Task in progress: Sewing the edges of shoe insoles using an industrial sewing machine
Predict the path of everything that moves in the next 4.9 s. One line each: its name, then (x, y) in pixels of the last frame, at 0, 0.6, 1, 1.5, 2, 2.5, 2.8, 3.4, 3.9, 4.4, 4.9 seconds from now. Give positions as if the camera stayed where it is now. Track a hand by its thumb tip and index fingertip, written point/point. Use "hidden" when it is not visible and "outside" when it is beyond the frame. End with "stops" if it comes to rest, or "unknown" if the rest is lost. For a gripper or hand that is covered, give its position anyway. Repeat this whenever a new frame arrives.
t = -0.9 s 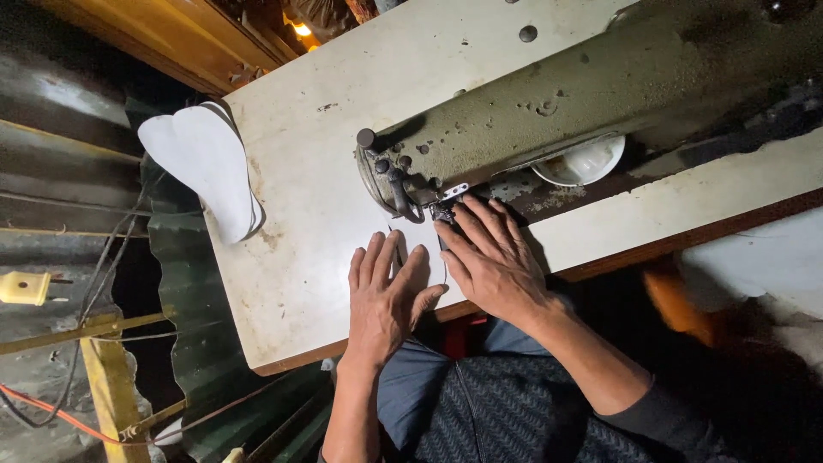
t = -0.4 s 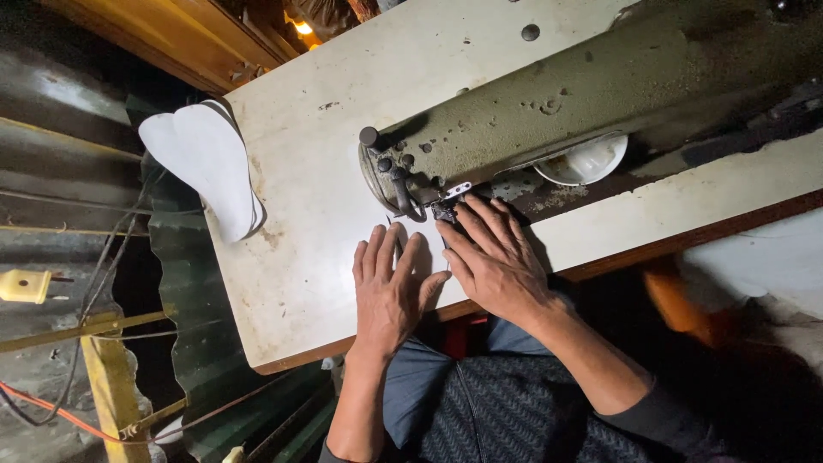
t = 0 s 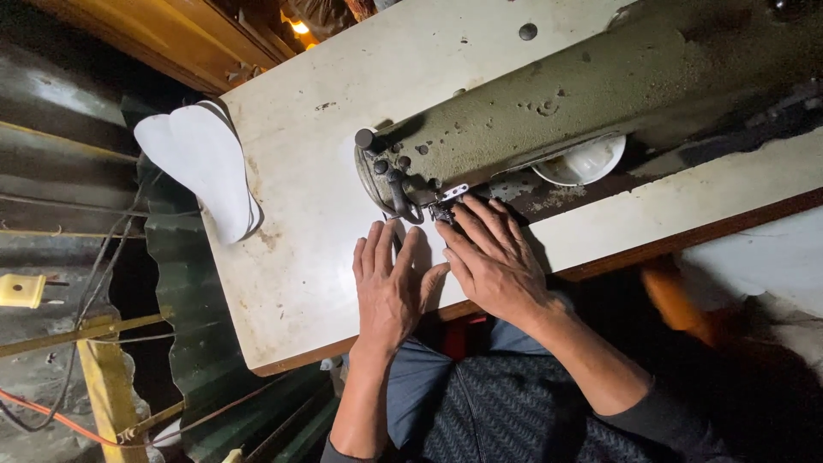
white shoe insole: (401, 212) (391, 183) (382, 173) (378, 166) (358, 184) (348, 220) (360, 254) (429, 271) (434, 258) (432, 244) (427, 235)
left hand: (448, 268)/(415, 230) (434, 257)/(401, 222) (427, 246)/(402, 218) (424, 236)/(400, 200) (421, 236)/(400, 219) (422, 246)/(403, 224) (427, 258)/(410, 229) (440, 296)/(435, 254) (460, 285)/(440, 245) (449, 277)/(427, 241) (474, 298)/(437, 252)
right hand: (447, 251)/(437, 228) (447, 252)/(437, 232) (446, 252)/(437, 232) (447, 251)/(434, 226) (449, 249)/(433, 222) (449, 249)/(433, 223) (448, 250)/(434, 225) (452, 249)/(436, 226) (464, 242)/(442, 227) (468, 240)/(446, 227) (472, 239)/(450, 227)

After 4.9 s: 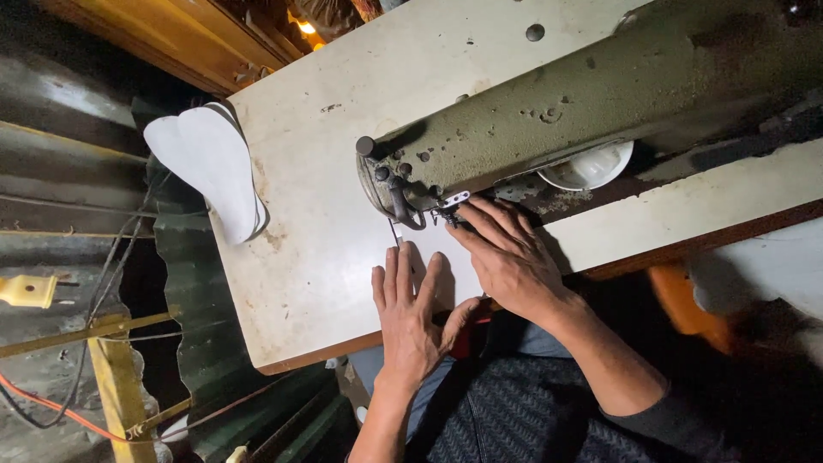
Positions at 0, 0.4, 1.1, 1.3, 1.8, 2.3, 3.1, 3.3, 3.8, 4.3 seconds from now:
white shoe insole: (430, 239) (427, 231) (422, 210) (418, 200) (414, 186) (405, 176) (386, 169) (377, 169) (356, 205) (367, 253)
left hand: (476, 303)/(439, 256) (468, 296)/(437, 254) (445, 282)/(422, 240) (440, 278)/(418, 236) (434, 267)/(411, 227) (432, 256)/(403, 219) (428, 242)/(398, 207) (425, 243)/(397, 204) (427, 255)/(403, 227) (432, 262)/(412, 237)
right hand: (474, 244)/(453, 231) (472, 243)/(454, 230) (459, 249)/(455, 233) (457, 251)/(455, 234) (457, 251)/(453, 237) (454, 253)/(450, 235) (442, 254)/(440, 223) (437, 256)/(435, 224) stops

